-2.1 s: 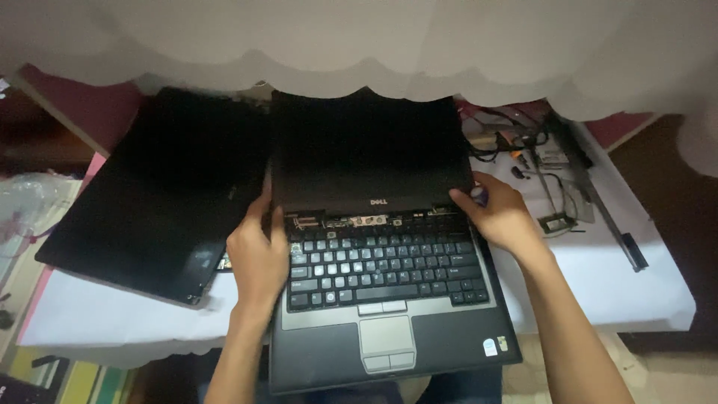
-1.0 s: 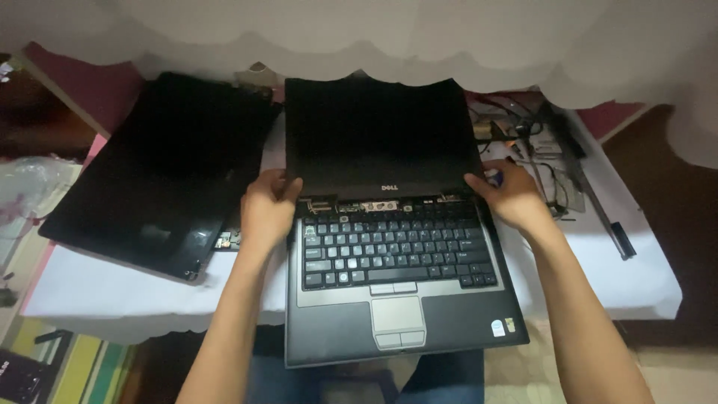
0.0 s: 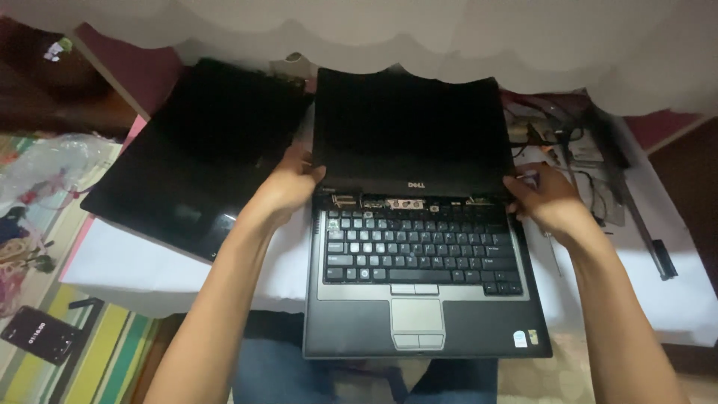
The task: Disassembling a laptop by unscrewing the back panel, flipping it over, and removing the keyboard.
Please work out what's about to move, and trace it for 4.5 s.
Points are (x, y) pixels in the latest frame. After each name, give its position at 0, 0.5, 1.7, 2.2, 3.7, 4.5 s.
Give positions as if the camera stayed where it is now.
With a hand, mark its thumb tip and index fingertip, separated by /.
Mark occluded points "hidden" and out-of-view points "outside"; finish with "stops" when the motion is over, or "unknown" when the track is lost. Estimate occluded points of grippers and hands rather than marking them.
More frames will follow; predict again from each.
blue-handled screwdriver: (531, 183) (534, 181) (515, 211) (484, 244) (506, 283) (522, 313)
left hand: (323, 170)/(323, 154) (336, 171)/(322, 158) (391, 213)/(356, 198) (388, 217)/(364, 196) (389, 227)/(374, 207) (373, 227)/(358, 208)
right hand: (508, 179)/(512, 176) (509, 176)/(519, 170) (477, 231)/(496, 207) (450, 277)/(462, 224) (508, 290)/(500, 280) (497, 303)/(500, 302)

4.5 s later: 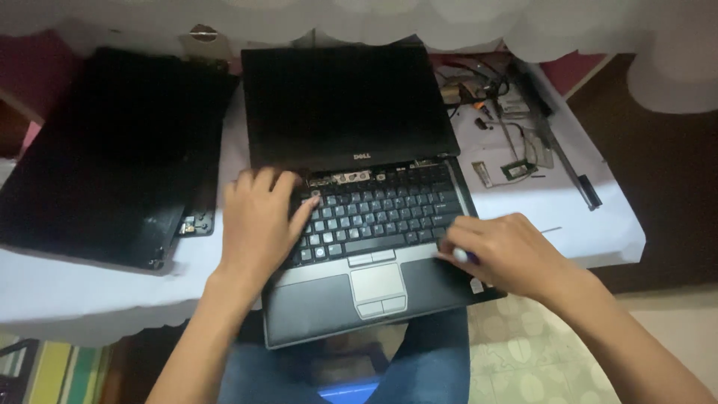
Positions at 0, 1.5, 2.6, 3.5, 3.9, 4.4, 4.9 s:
blue-handled screwdriver: (469, 256) (347, 223) (395, 195) (403, 166) (394, 166) (400, 169) (395, 161)
left hand: (316, 199)/(298, 182) (306, 198)/(294, 184) (315, 198)/(290, 178) (322, 192)/(288, 176) (310, 189)/(291, 183) (308, 189)/(291, 180) (294, 186)/(289, 180)
right hand: (446, 251)/(449, 250) (345, 246)/(344, 230) (375, 213)/(374, 196) (376, 200)/(383, 167) (367, 196)/(376, 172) (375, 196)/(380, 171) (372, 182)/(379, 163)

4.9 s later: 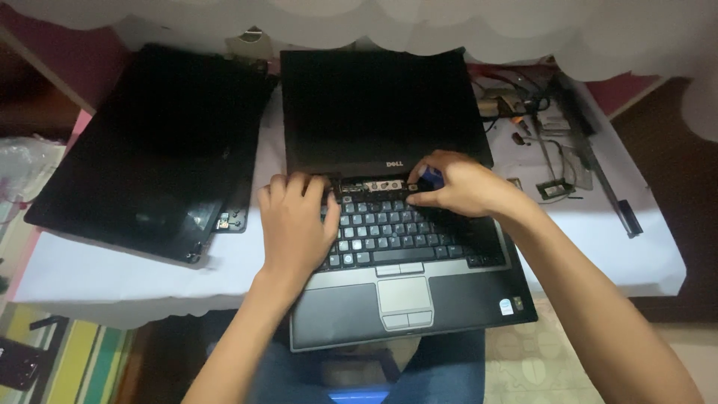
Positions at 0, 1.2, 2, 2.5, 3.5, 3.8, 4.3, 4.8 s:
blue-handled screwdriver: (432, 177) (414, 137) (408, 149) (408, 142) (409, 136) (419, 135) (433, 149) (419, 175)
left hand: (330, 196)/(324, 188) (396, 167)/(403, 163) (406, 174)/(395, 170) (396, 176)/(395, 172) (402, 176)/(403, 168) (404, 174)/(407, 160) (296, 144)/(304, 130) (264, 105)/(265, 87)
right hand: (407, 198)/(414, 177) (404, 106)/(418, 116) (417, 164)/(399, 123) (403, 160)/(402, 123) (410, 143)/(397, 118) (423, 135)/(415, 109) (454, 152)/(456, 133) (446, 168)/(451, 151)

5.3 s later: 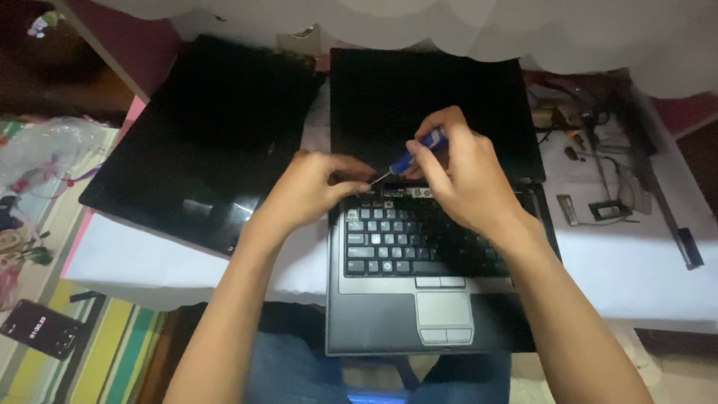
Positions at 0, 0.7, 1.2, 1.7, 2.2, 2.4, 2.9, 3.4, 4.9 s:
blue-handled screwdriver: (405, 160) (388, 159) (360, 171) (364, 177) (361, 172) (359, 162) (364, 154) (416, 163) (516, 201)
left hand: (367, 188)/(371, 175) (367, 191)/(373, 180) (360, 193)/(360, 188) (365, 196)/(368, 189) (375, 195)/(367, 186) (373, 193)/(360, 188) (366, 191)/(364, 180) (358, 200)/(361, 194) (417, 223)/(388, 192)
right hand: (411, 144)/(417, 133) (381, 141)/(396, 125) (386, 156)/(364, 163) (370, 164)/(374, 151) (350, 151)/(366, 136) (336, 160)/(357, 130) (360, 169)/(349, 128) (423, 158)/(428, 146) (493, 214)/(492, 190)

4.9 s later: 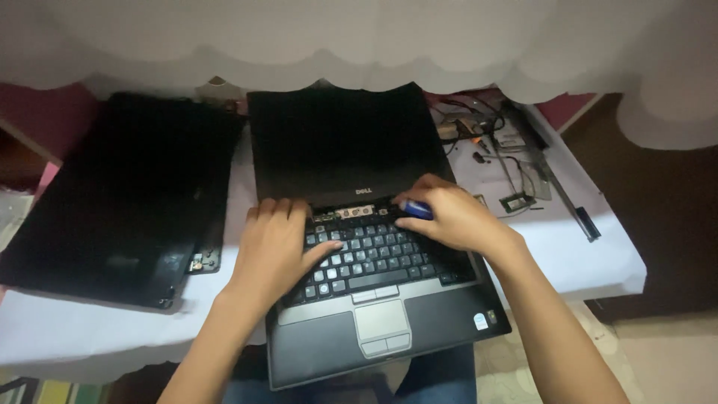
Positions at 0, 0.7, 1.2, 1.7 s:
blue-handled screwdriver: (417, 210) (407, 191) (471, 201) (487, 212)
black laptop keyboard: (370, 255) (370, 255) (372, 255) (334, 210)
left hand: (334, 243)/(306, 219) (338, 236)/(307, 224) (334, 237)/(312, 226) (308, 224)/(280, 217)
right hand: (398, 224)/(398, 203) (389, 216)/(395, 204) (441, 214)/(452, 196) (481, 215)/(474, 201)

